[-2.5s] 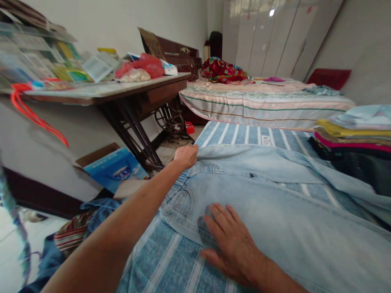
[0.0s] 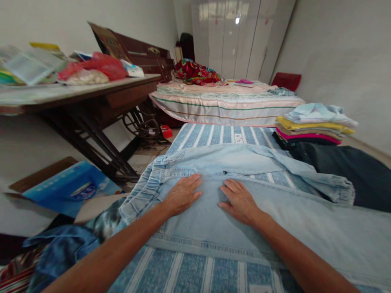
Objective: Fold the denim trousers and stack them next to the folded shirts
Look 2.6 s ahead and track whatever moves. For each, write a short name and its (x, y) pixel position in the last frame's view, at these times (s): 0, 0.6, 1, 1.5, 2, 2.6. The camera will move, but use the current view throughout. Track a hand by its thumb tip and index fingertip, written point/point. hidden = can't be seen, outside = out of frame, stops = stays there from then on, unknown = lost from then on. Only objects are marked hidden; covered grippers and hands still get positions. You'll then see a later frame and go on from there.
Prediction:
left hand: (199, 193)/(202, 183) (184, 189)/(182, 182) (185, 195)/(181, 183) (183, 196)/(175, 184) (181, 198)/(178, 186) (184, 198)/(180, 185)

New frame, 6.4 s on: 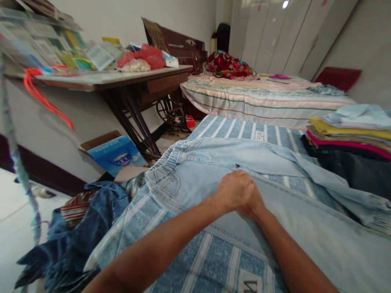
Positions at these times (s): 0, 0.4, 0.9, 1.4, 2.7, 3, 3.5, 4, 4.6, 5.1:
left hand: (254, 190)/(257, 189) (229, 188)/(227, 174) (228, 187)/(226, 172) (247, 175)/(249, 173) (256, 179)/(252, 167) (255, 179)/(252, 166) (255, 178)/(251, 166) (253, 177)/(249, 165) (251, 176)/(248, 165) (312, 208)/(311, 194)
right hand: (230, 193)/(229, 180) (229, 191)/(231, 178) (238, 183)/(239, 173) (245, 178)/(240, 173) (270, 193)/(276, 182) (287, 201)/(295, 189) (300, 204)/(308, 194) (321, 217)/(325, 203) (330, 219)/(335, 208) (329, 219)/(333, 207)

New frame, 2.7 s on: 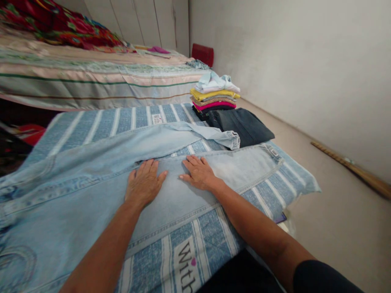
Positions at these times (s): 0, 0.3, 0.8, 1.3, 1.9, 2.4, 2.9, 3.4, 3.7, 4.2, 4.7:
left hand: (164, 173)/(158, 162) (164, 172)/(157, 162) (163, 172)/(157, 162) (161, 172)/(155, 163) (160, 173)/(154, 163) (210, 166)/(207, 156) (220, 162)/(217, 155) (222, 163)/(217, 154) unknown
right hand: (180, 176)/(183, 163) (195, 173)/(198, 160) (203, 169)/(206, 157) (216, 168)/(216, 157) (221, 165)/(221, 156) (220, 166)/(221, 156) (222, 164)/(221, 156) (225, 164)/(228, 154) (228, 163)/(230, 154) (245, 156)/(249, 149) (246, 156)/(252, 149)

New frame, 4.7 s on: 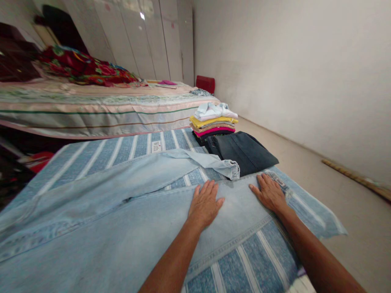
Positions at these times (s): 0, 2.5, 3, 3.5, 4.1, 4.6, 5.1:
light blue denim trousers: (152, 198) hidden (151, 208) (168, 207) (173, 206) (172, 206) (169, 208)

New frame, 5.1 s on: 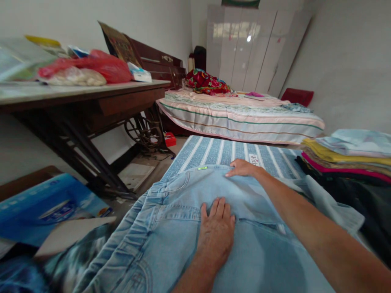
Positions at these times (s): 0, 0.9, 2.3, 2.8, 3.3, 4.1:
light blue denim trousers: (257, 227) (248, 223) (248, 220) stops
right hand: (226, 175)/(233, 175) (231, 169)/(233, 168) (243, 167)/(248, 167) (227, 167)/(232, 167) (230, 166)/(231, 164) (252, 190)/(250, 182)

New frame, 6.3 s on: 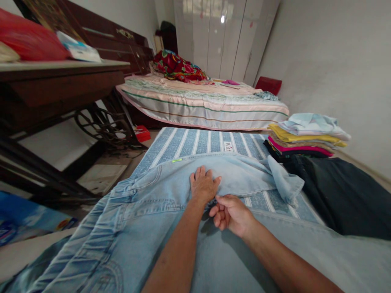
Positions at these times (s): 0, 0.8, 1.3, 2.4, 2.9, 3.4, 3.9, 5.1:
light blue denim trousers: (226, 207) (222, 207) (218, 203) (218, 203) (217, 202) (221, 200) (217, 201) hidden
left hand: (218, 177)/(210, 172) (218, 178)/(209, 170) (216, 178)/(208, 168) (238, 161)/(232, 157) (239, 161)/(234, 159) (242, 162)/(236, 158) (244, 164)/(237, 157) (252, 167)/(238, 157)
right hand: (213, 196)/(213, 210) (219, 200)/(222, 206) (231, 195)/(230, 187) (254, 184)/(252, 190) (285, 178)/(287, 171) (324, 149)/(317, 145) (290, 186)/(276, 183) unknown

